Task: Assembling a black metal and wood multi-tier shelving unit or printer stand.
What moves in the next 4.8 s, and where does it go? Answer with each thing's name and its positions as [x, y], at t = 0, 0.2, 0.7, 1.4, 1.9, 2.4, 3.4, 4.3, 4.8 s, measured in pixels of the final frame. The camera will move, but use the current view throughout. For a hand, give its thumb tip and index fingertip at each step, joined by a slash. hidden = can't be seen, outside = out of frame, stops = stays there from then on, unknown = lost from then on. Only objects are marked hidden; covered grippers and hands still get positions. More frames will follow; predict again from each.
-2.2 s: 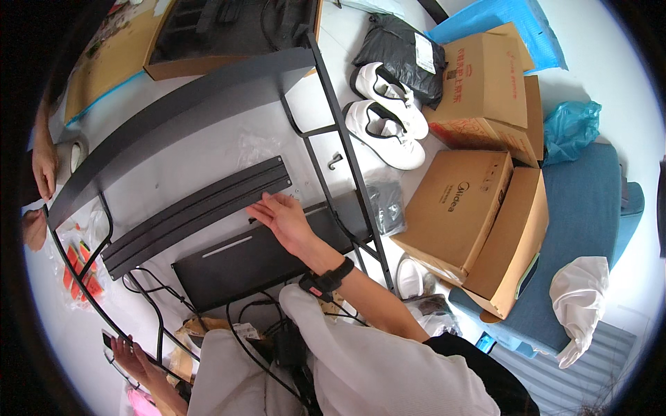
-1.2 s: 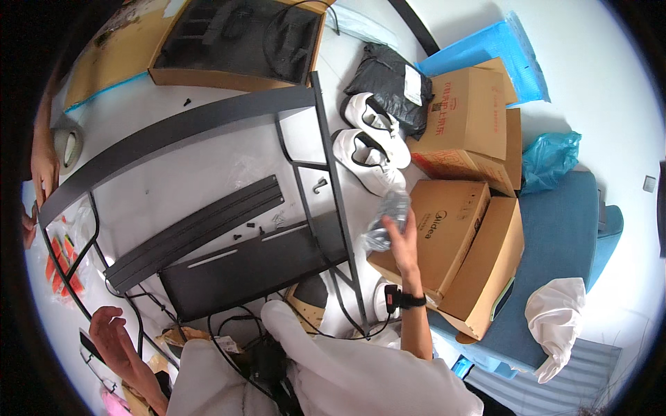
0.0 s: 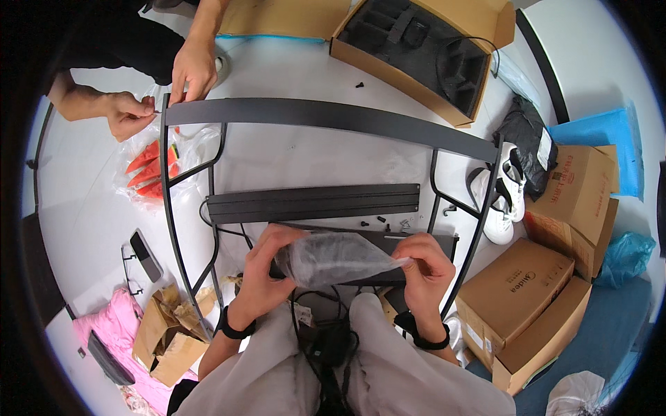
black slotted utensil holder: [328, 259] [316, 247] [339, 260] [328, 273] [345, 250] [335, 240] [331, 248] [342, 251] [335, 252]
clear plastic bag: [338, 259] [320, 249] [338, 255] [325, 272] [347, 244] [334, 235] [332, 245] [342, 250] [336, 250]
left hand: [303, 270]/[302, 238] [287, 266]/[308, 255] [255, 269]/[268, 223] [281, 259]/[288, 261] [325, 273]/[327, 268] [340, 286]/[335, 283] [324, 281]/[323, 286] [340, 293]/[336, 295] [332, 292]/[328, 302]
right hand: [396, 256]/[396, 254] [410, 243]/[410, 217] [370, 296]/[375, 247] [373, 283]/[380, 242] [342, 267]/[347, 275] [340, 275]/[342, 281] [330, 284]/[328, 289] [346, 280]/[346, 286] [335, 285]/[338, 292]

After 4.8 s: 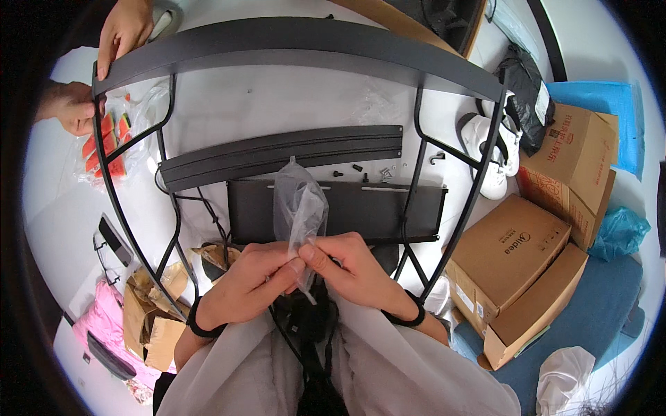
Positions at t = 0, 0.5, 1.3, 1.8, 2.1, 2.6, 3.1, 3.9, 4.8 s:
black slotted utensil holder: [301, 211] [303, 216] [285, 209] [284, 202] [291, 206] [288, 206] [283, 208] [286, 200] [281, 201]
clear plastic bag: [301, 209] [307, 212] [285, 212] [285, 210] [291, 209] [289, 206] [287, 204] [291, 197] [284, 200]
left hand: [298, 264]/[295, 276] [299, 266]/[284, 269] [289, 278]/[282, 284] [294, 260]/[262, 248] [282, 255]/[273, 235] [294, 254]/[284, 247] [300, 256]/[290, 247] [258, 235]/[253, 241] [309, 256]/[295, 245]
right hand: [301, 255]/[306, 261] [309, 270]/[321, 275] [305, 258]/[325, 256] [303, 254]/[309, 255] [292, 267]/[306, 265] [308, 248]/[320, 236] [313, 255]/[317, 232] [360, 219]/[370, 234] [305, 234]/[333, 181]

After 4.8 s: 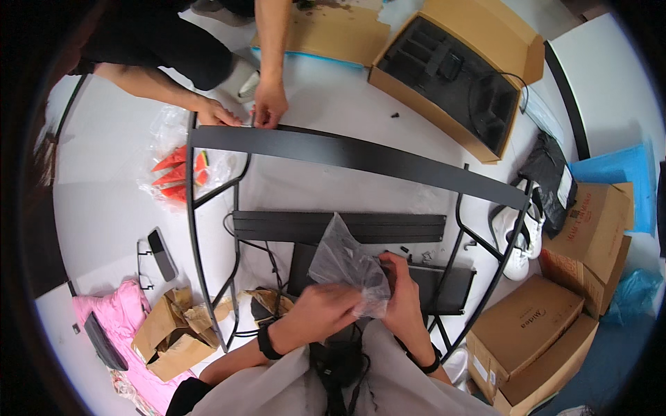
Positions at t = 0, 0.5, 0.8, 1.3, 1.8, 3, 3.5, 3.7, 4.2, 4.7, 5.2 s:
black slotted utensil holder: [347, 267] [366, 267] [361, 271] [368, 271] [375, 264] [406, 317] [445, 328] [436, 330] [444, 286] [405, 283] [372, 267]
clear plastic bag: [350, 267] [376, 266] [368, 272] [369, 269] [374, 264] [363, 308] [310, 306] [310, 306] [323, 221] [334, 210] [334, 210]
left hand: [361, 313]/[353, 303] [324, 272]/[320, 265] [316, 267]/[313, 268] [310, 248]/[314, 252] [349, 278]/[347, 280] [355, 273]/[356, 275] [324, 262]/[339, 255] [312, 261]/[333, 254] [284, 218]/[287, 206] [370, 282]/[369, 237] [336, 250]/[359, 256]
right hand: [361, 296]/[388, 259] [379, 291]/[397, 257] [371, 294]/[395, 265] [391, 298]/[406, 271] [388, 291]/[398, 275] [424, 317]/[419, 292] [485, 359]/[482, 309] [483, 358]/[476, 308] [465, 295]/[426, 282] [435, 282]/[391, 298] [407, 304]/[437, 262]

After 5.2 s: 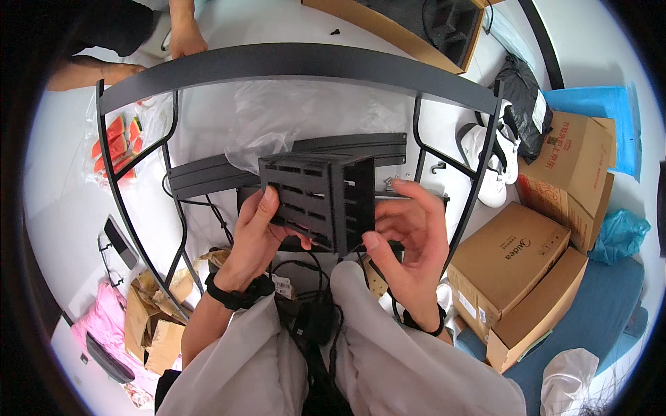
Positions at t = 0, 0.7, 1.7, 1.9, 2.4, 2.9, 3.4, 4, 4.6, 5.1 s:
black slotted utensil holder: [317, 201] [337, 226] [350, 220] [320, 235] [287, 187] [317, 168] [362, 172] [429, 162] [446, 146] [427, 124]
black metal shelf frame: [304, 62] [304, 62] [304, 62] [304, 62] [293, 64] [284, 57] [262, 40] [296, 13] outside outside
left hand: [268, 185]/[302, 190] [289, 200]/[319, 215] [160, 262]/[157, 251] [165, 279]/[158, 270] [171, 273]/[175, 267] [159, 280]/[159, 278] [125, 319]/[129, 317] [129, 308]/[128, 301] [118, 309]/[132, 310] [119, 302]/[132, 307]
right hand: [366, 242]/[398, 183] [342, 268]/[377, 187] [373, 272]/[409, 202] [343, 278]/[357, 206] [306, 228]/[338, 157] [331, 210]/[367, 148] [379, 205]/[420, 146] [459, 168]/[466, 139] [474, 146]/[490, 112] [435, 132]/[469, 99]

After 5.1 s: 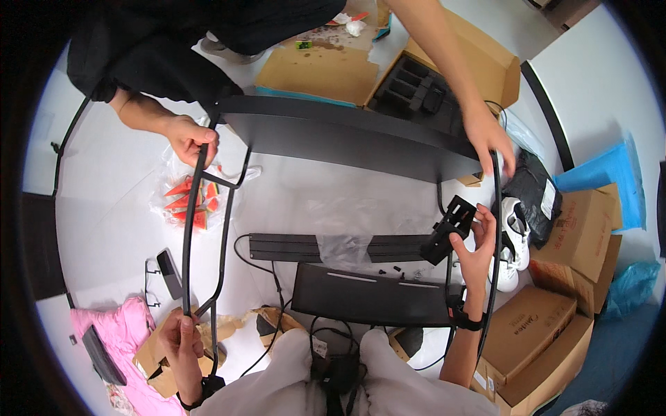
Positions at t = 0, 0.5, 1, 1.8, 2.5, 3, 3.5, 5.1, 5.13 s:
black slotted utensil holder: [448, 230] [445, 235] [439, 276] [424, 338] [436, 357] outside [543, 402] outside outside
black metal shelf frame: [354, 137] [341, 144] [360, 153] [371, 156] [371, 205] [358, 306] [354, 261] [265, 209] [267, 202]
left hand: [185, 316]/[194, 325] [190, 322]/[198, 316] [182, 325]/[174, 306] [182, 325]/[167, 302] [200, 378]/[185, 359] outside/[163, 412] [159, 414]/[149, 401] unknown
right hand: [454, 235]/[480, 208] [452, 237]/[478, 214] [435, 261]/[451, 244] [446, 319]/[434, 311] [468, 362]/[476, 328] outside [588, 403]/[583, 372] unknown

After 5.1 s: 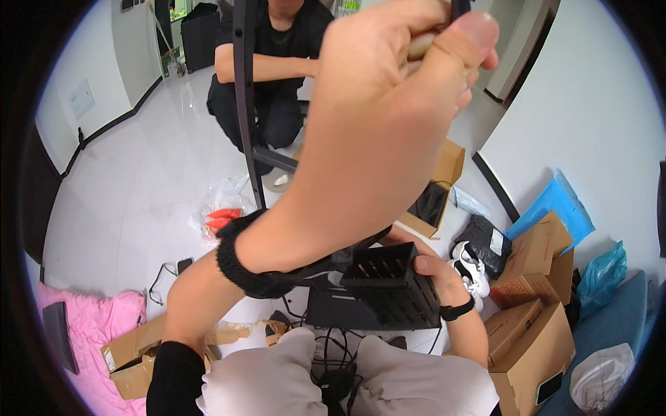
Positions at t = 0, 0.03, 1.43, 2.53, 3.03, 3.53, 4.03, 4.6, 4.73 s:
black slotted utensil holder: [393, 284] [399, 285] [433, 202] [457, 174] [422, 173] [396, 173] [388, 185] [381, 209] [376, 217]
black metal shelf frame: [307, 213] [309, 211] [325, 188] [307, 202] [309, 196] [309, 203] [303, 206] [308, 205] [310, 203]
left hand: [486, 60]/[464, 76] [492, 58]/[471, 71] [341, 242]/[343, 216] [330, 231]/[339, 232] [334, 224]/[344, 226] [338, 228]/[348, 231] [336, 227]/[345, 234] [345, 267]/[323, 236] [351, 277]/[323, 238]
right hand: [435, 255]/[366, 224] [440, 251]/[371, 230] [402, 211]/[478, 167] [475, 152]/[495, 111] [419, 155]/[475, 107] [396, 149]/[449, 107] [399, 159]/[439, 125] [357, 217]/[423, 180] [344, 231]/[416, 197]

